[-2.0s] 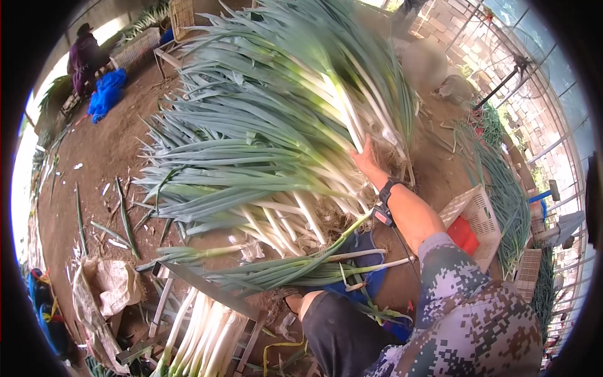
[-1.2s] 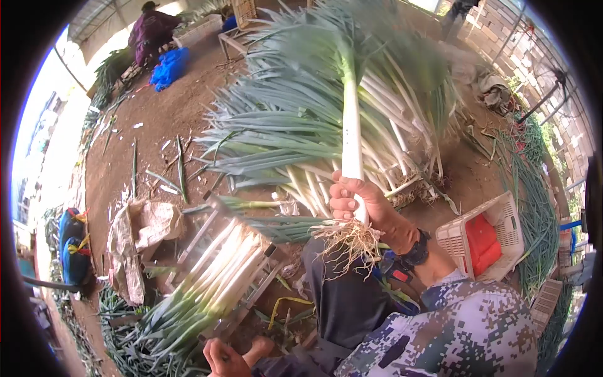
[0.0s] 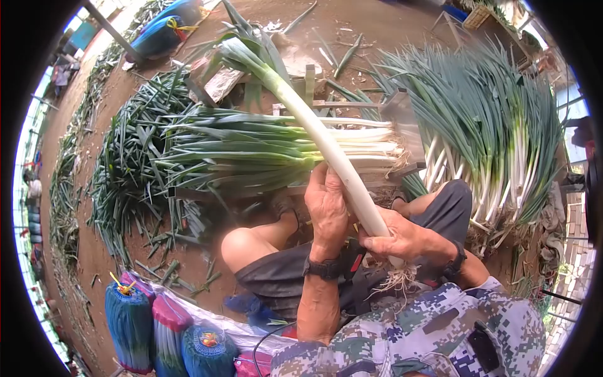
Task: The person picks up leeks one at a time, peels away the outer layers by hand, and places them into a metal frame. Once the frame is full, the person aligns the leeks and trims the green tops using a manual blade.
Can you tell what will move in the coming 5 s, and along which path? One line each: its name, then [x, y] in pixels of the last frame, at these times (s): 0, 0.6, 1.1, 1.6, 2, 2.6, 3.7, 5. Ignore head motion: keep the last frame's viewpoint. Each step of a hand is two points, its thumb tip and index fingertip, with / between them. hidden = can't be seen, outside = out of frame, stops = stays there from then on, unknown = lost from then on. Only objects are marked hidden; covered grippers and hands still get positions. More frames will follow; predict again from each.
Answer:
bunch of thick leeks: [292, 104] [275, 128] [286, 139] [301, 144] [291, 148] [287, 158] [303, 163] [300, 149]
left hand: [332, 166]/[340, 165] [292, 158]/[320, 157] [254, 130]/[262, 128] [287, 146]/[284, 139] [286, 143]/[278, 134] [277, 134]/[271, 128] [294, 163]/[293, 162] [298, 144]/[299, 136]
right hand: [366, 245]/[350, 221] [375, 256]/[356, 233] [386, 155]/[371, 137] [361, 155]/[358, 142] [366, 155]/[366, 141] [362, 174]/[359, 161] [356, 175]/[358, 164] [346, 145]/[351, 139]

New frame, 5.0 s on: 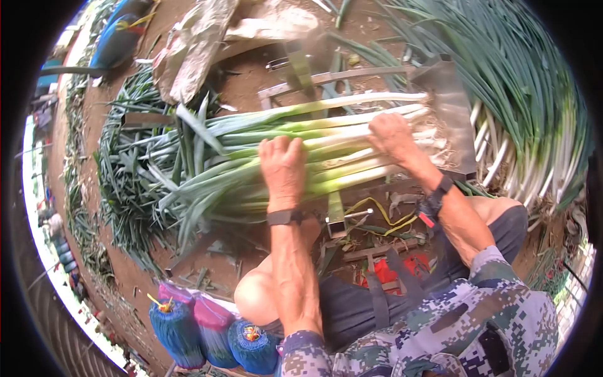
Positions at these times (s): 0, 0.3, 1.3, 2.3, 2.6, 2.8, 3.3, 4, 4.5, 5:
bunch of thick leeks: [306, 149] [287, 162] [283, 168] [297, 150] [317, 143] stops
small bunch of leeks: hidden hidden hidden hidden hidden hidden [512, 132] [504, 137] [524, 109] [540, 75]
left hand: [303, 153]/[301, 144] [326, 147]/[320, 140] [155, 186]/[142, 185] [257, 205]/[245, 199] [276, 192]/[265, 183] [273, 190]/[260, 178] [379, 174]/[369, 162] [312, 178]/[301, 165] [277, 222]/[267, 210] [273, 230]/[264, 220]
right hand: [368, 139]/[374, 130] [398, 129]/[402, 128] [405, 128]/[407, 129] [396, 128]/[400, 123] [430, 132]/[426, 123] [502, 130]/[500, 126] [500, 168]/[519, 161] [501, 165]/[510, 160] [529, 141]/[523, 133] [537, 104]/[539, 75]

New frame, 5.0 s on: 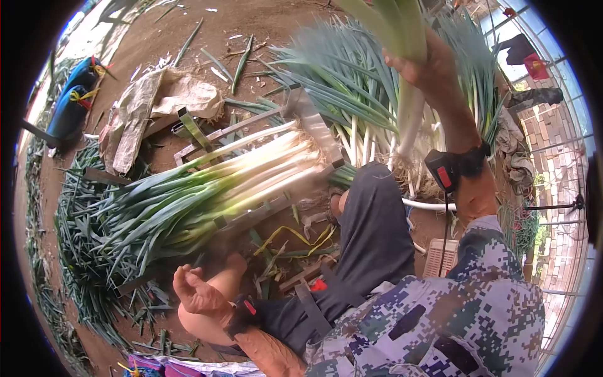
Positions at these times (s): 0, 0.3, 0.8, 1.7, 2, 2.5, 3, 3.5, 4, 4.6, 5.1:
small bunch of leeks: [403, 38] [197, 107] [192, 181] [206, 197] [200, 200] [180, 205] [177, 176] [204, 167] [209, 190] [196, 199] [219, 191]
left hand: [187, 274]/[177, 266] [181, 279]/[175, 270] [186, 201]/[169, 179] [223, 235]/[212, 222] [217, 219]/[202, 210] [201, 219]/[194, 218] [164, 173]/[148, 168] [182, 169]/[170, 156] [190, 181]/[177, 165] [181, 207]/[174, 198] [208, 193]/[191, 175]
right hand: [391, 62]/[387, 32] [228, 129]/[205, 100] [253, 158]/[242, 151] [259, 163]/[258, 148] [246, 179]/[239, 157] [227, 177]/[230, 161] [236, 122]/[242, 108] [241, 130]/[244, 121] [243, 135]/[254, 133] [266, 207]/[256, 191] [266, 206]/[266, 192]

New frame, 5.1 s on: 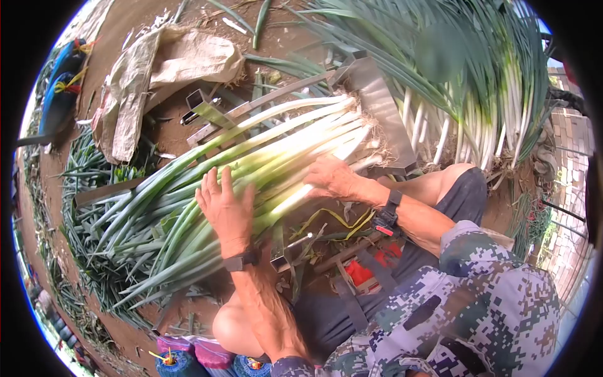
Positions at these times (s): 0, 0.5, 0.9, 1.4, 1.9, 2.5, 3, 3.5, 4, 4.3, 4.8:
small bunch of leeks: [259, 184] [269, 176] [268, 165] stops
slender leek with curved base: hidden hidden [456, 92] [456, 92] [463, 109] [531, 236] [328, 296] [224, 356] [223, 373] [219, 370] [237, 374]
leek with long leaves: hidden hidden hidden [452, 109] [463, 110] [508, 181] [499, 223] [529, 128] [466, 111] [226, 123] [249, 355]
thin outer leek leaf: hidden hidden hidden hidden hidden hidden [442, 189] [461, 85] [362, 12] [349, 48] [299, 208]
left hand: [247, 187]/[227, 170] [248, 186]/[237, 169] [241, 187]/[233, 170] [229, 190]/[218, 174] [228, 189]/[215, 172] [365, 257]/[358, 228] [304, 320]/[321, 307] [204, 376]/[207, 373] outside/[226, 371] [233, 376]/[229, 368] outside/[217, 363]
right hand: [309, 197]/[309, 181] [303, 183]/[304, 168] [453, 91]/[449, 89] [452, 139]/[466, 129] [459, 135]/[457, 135] [504, 222]/[493, 211] [495, 261]/[485, 251] [529, 134]/[521, 127] [489, 66]/[479, 44] [261, 288]/[221, 240] [299, 340]/[276, 334]

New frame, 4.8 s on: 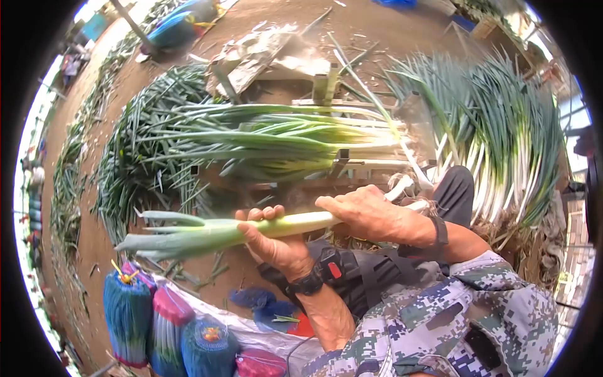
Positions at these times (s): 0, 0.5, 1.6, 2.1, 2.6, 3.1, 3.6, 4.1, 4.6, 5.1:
slender leek with curved base: [259, 226] [289, 136] [323, 92] [320, 112] [318, 116] [324, 117] [319, 118] [322, 124] stops
leek with long leaves: [278, 227] [296, 142] [319, 92] [320, 112] [315, 114] [322, 115] [316, 114] [320, 119] stops
thin outer leek leaf: [384, 113] [380, 111] [350, 27] stops
left hand: [240, 228]/[243, 212] [281, 117]/[258, 106] [320, 100]/[311, 92] [313, 120]/[313, 109] [321, 127]/[315, 119] [318, 118]/[315, 113] [314, 110]/[313, 97] [315, 117]/[313, 108] [310, 119]/[308, 110] [308, 119]/[309, 110]
right hand: [335, 232]/[325, 205] [393, 126]/[399, 122] [375, 88]/[373, 82] [370, 98]/[370, 96] [360, 121]/[367, 111] [354, 120]/[364, 119] [353, 121]/[364, 122] [356, 121]/[367, 124] [413, 93]/[412, 93] [460, 170]/[465, 167]

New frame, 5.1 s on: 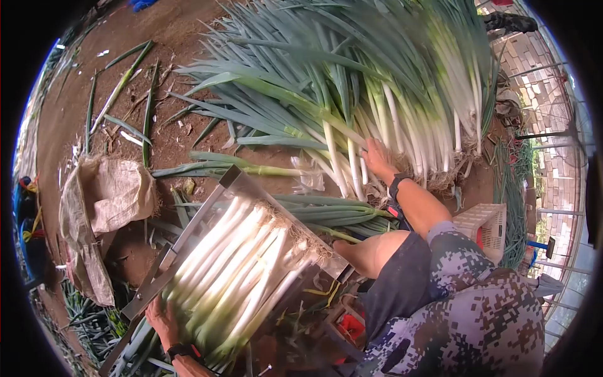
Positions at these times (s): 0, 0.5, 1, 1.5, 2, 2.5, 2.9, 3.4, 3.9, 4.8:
large leafy leek: [325, 115] [325, 83] [111, 303] [160, 294] [163, 288] [144, 319] [169, 301] [169, 326] [171, 294] [178, 281]
left hand: [170, 305]/[160, 292] [173, 301]/[161, 290] [173, 300]/[161, 291] [177, 302]/[162, 292] [174, 305]/[160, 298] [147, 335]/[136, 332] outside [176, 312]/[169, 316] [173, 314]/[149, 305] [167, 305]/[147, 295]
right hand: [362, 151]/[366, 139] [346, 133]/[345, 127] [172, 335]/[153, 309] [194, 265]/[181, 256] [203, 268]/[191, 254] [176, 307]/[178, 289] [194, 277]/[205, 257] [193, 331]/[194, 318] [200, 255]/[194, 242] [281, 128]/[282, 123]

